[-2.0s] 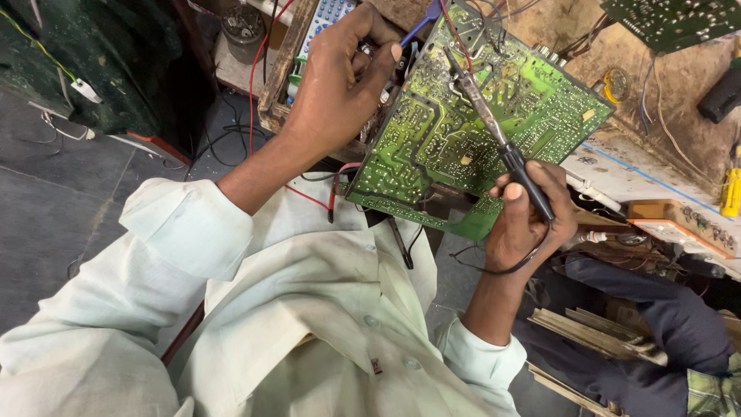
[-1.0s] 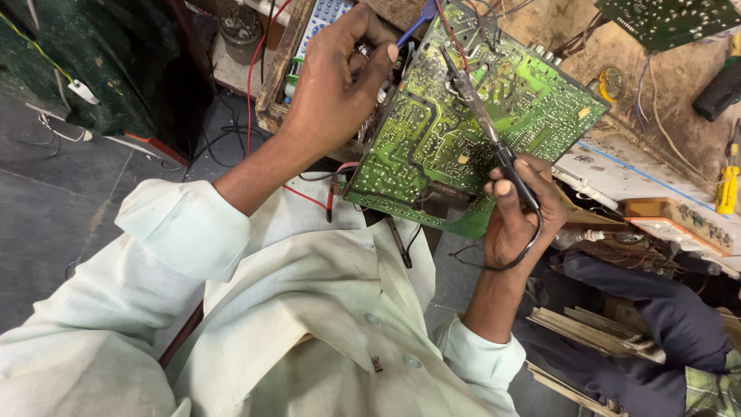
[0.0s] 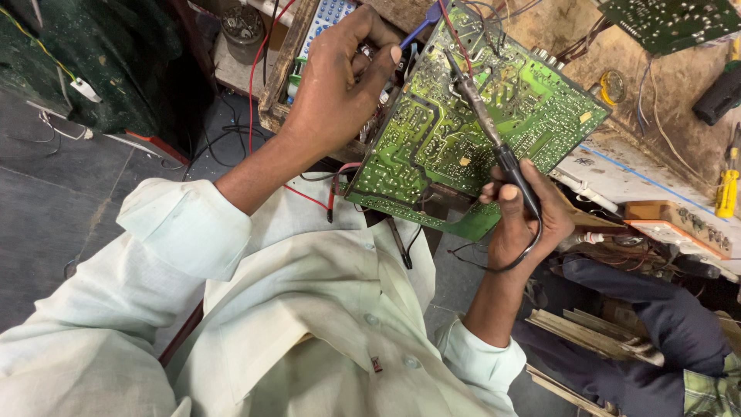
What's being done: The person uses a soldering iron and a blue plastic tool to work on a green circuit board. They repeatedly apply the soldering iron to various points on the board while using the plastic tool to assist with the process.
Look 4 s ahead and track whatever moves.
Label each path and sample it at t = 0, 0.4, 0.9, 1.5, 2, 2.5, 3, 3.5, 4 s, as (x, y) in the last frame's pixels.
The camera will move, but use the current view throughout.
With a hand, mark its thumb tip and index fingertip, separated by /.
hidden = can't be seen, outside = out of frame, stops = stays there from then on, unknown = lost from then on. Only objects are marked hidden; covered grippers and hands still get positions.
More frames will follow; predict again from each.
soldering iron with black handle: (501, 148) (519, 147) (513, 145) (505, 145) (472, 160) (483, 158) (496, 150) stops
blue plastic toothbrush: (409, 38) (411, 39) (406, 43) (404, 42) (405, 43) (406, 43) (405, 42) (404, 41) (384, 42)
left hand: (396, 49)/(387, 54) (398, 50)/(391, 52) (394, 54)/(386, 54) (392, 53)/(384, 54) (392, 53)/(385, 56) (393, 54)/(386, 55) (391, 55)/(383, 58) (392, 50)/(385, 51) (365, 54)/(363, 52)
right hand: (509, 189)/(526, 160) (541, 195)/(545, 169) (541, 186)/(549, 160) (527, 189)/(540, 158) (473, 200)/(497, 180) (493, 196)/(508, 172) (511, 187)/(522, 160) stops

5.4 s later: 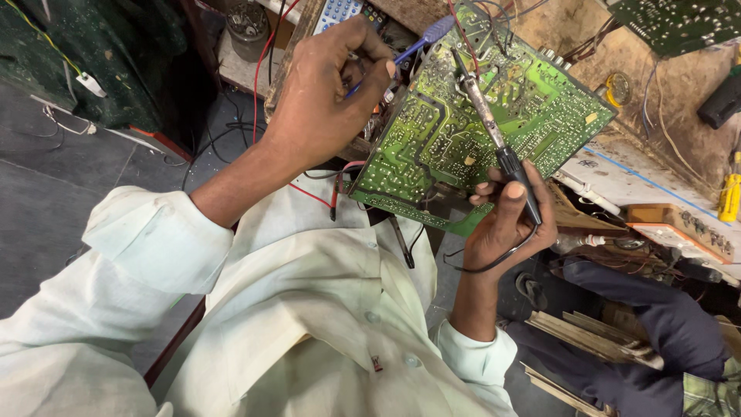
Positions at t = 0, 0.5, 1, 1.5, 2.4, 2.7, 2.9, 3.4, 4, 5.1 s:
soldering iron with black handle: (502, 148) (543, 165) (528, 159) (514, 155) (547, 163) (539, 163) (543, 166) (519, 157) (515, 144) (518, 155)
blue plastic toothbrush: (403, 56) (420, 41) (407, 22) (399, 32) (413, 83) (435, 82) (440, 74) (440, 33) (438, 38) (423, 32)
left hand: (386, 69)/(379, 64) (405, 50)/(395, 45) (393, 36)/(381, 30) (387, 44)/(373, 40) (396, 93)/(386, 95) (411, 85)/(410, 83) (415, 76)/(416, 70) (424, 46)/(413, 34) (419, 52)/(407, 44) (410, 44)/(396, 39)
right hand: (520, 188)/(528, 160) (561, 207)/(569, 179) (552, 208)/(561, 179) (538, 195)/(547, 167) (567, 206)/(580, 180) (558, 212)/(570, 183) (566, 214)/(577, 185) (543, 201)/(553, 174) (539, 184)/(547, 157) (549, 199)/(556, 174)

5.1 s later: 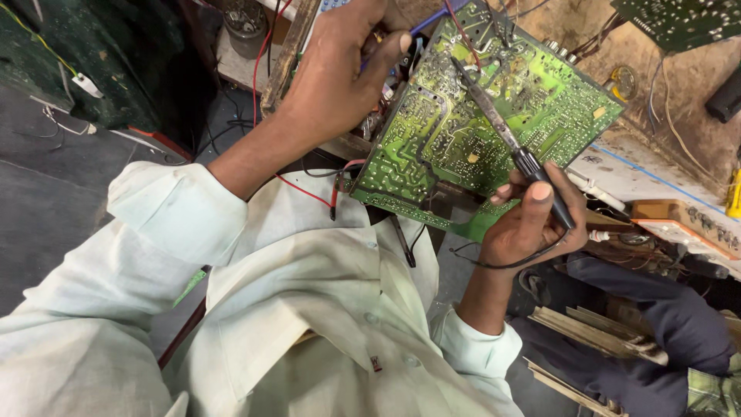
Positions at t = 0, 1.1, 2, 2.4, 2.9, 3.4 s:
soldering iron with black handle: (518, 151) (529, 130) (528, 132) (526, 133) (527, 133) (545, 146)
blue plastic toothbrush: (418, 28) (423, 33) (423, 35) (423, 36) (420, 44) (418, 50)
left hand: (405, 40)/(391, 35) (409, 42)/(403, 40) (410, 47)/(400, 45) (409, 50)/(399, 48) (404, 57)/(402, 51) (403, 57)/(398, 51)
right hand: (549, 195)/(555, 169) (567, 160)/(565, 136) (562, 165)/(561, 145) (561, 167)/(560, 147) (564, 168)/(565, 144) (581, 183)/(578, 160)

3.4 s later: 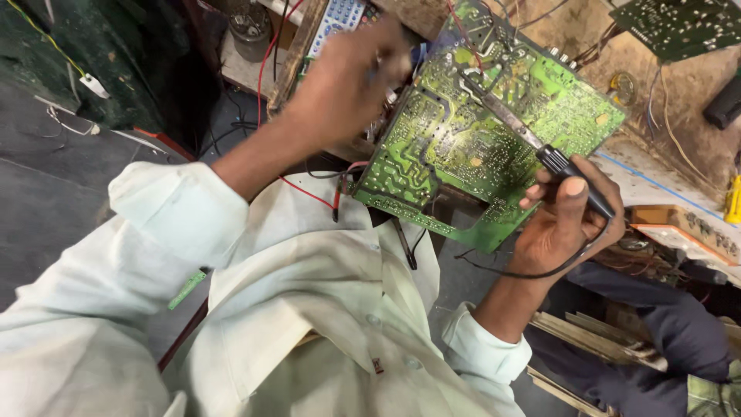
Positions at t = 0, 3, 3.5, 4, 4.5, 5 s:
soldering iron with black handle: (543, 151) (532, 146) (526, 144) stops
blue plastic toothbrush: (418, 56) hidden hidden hidden (392, 34) (420, 35)
right hand: (579, 187)/(576, 164) (560, 189)/(567, 164) (547, 190)/(559, 162) stops

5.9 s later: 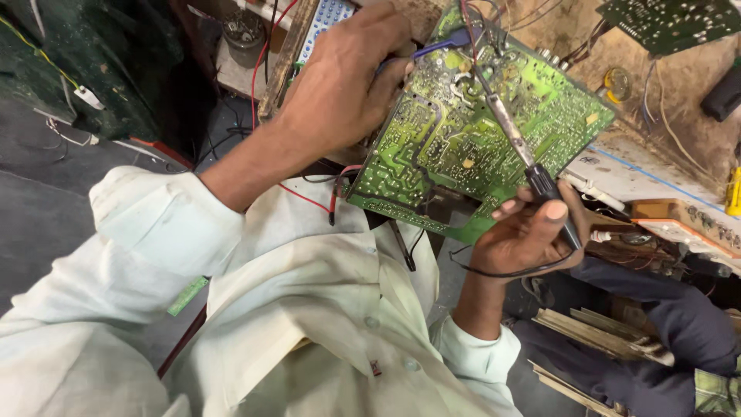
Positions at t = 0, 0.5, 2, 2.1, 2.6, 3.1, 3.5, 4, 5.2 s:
soldering iron with black handle: (531, 167) (522, 157) (538, 172) (535, 175) (523, 152) (517, 149) (514, 149) (530, 181) (510, 160)
blue plastic toothbrush: (421, 51) (418, 6) (427, 40) (434, 60) (421, 30) (423, 31) (422, 32) (429, 40) (371, 47)
left hand: (406, 76)/(403, 57) (402, 28)/(399, 15) (408, 71)/(417, 47) (410, 62)/(409, 49) (400, 47)/(393, 37) (402, 50)/(394, 41) (403, 50)/(393, 44) (410, 71)/(414, 52) (366, 61)/(361, 61)
right hand: (562, 213)/(571, 186) (548, 200)/(559, 174) (573, 217)/(575, 193) (572, 215)/(574, 192) (547, 195)/(561, 172) (537, 192)/(553, 165) (536, 198)/(549, 170) (561, 223)/(566, 201) (529, 206)/(541, 178)

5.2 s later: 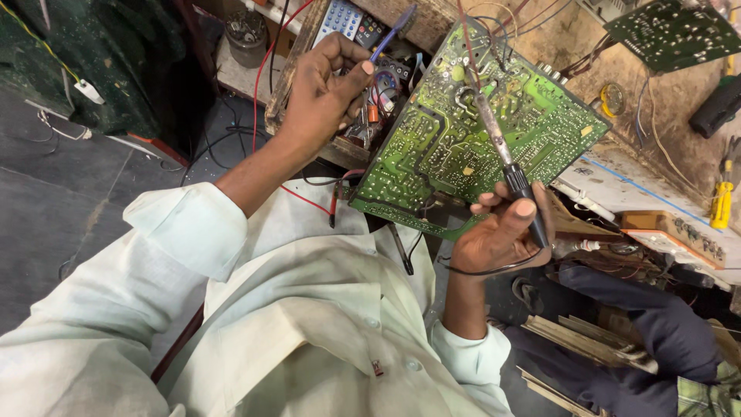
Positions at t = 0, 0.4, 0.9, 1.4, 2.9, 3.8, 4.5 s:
soldering iron with black handle: (511, 166) (505, 164) (556, 183) (536, 170) (507, 171) (515, 169) (567, 186)
blue plastic toothbrush: (377, 52) (376, 56) (374, 46) (426, 21) (415, 48) (454, 42) (437, 80)
left hand: (372, 66)/(366, 65) (372, 70)/(366, 69) (369, 61)/(362, 63) (470, 37)/(429, 42) (432, 81)/(431, 49) (440, 52)/(430, 38) (426, 91)/(417, 81)
right hand: (529, 211)/(541, 184) (527, 208)/(532, 181) (590, 225)/(585, 199) (564, 210)/(570, 185) (523, 214)/(535, 185) (532, 214)/(547, 186) (593, 234)/(595, 207)

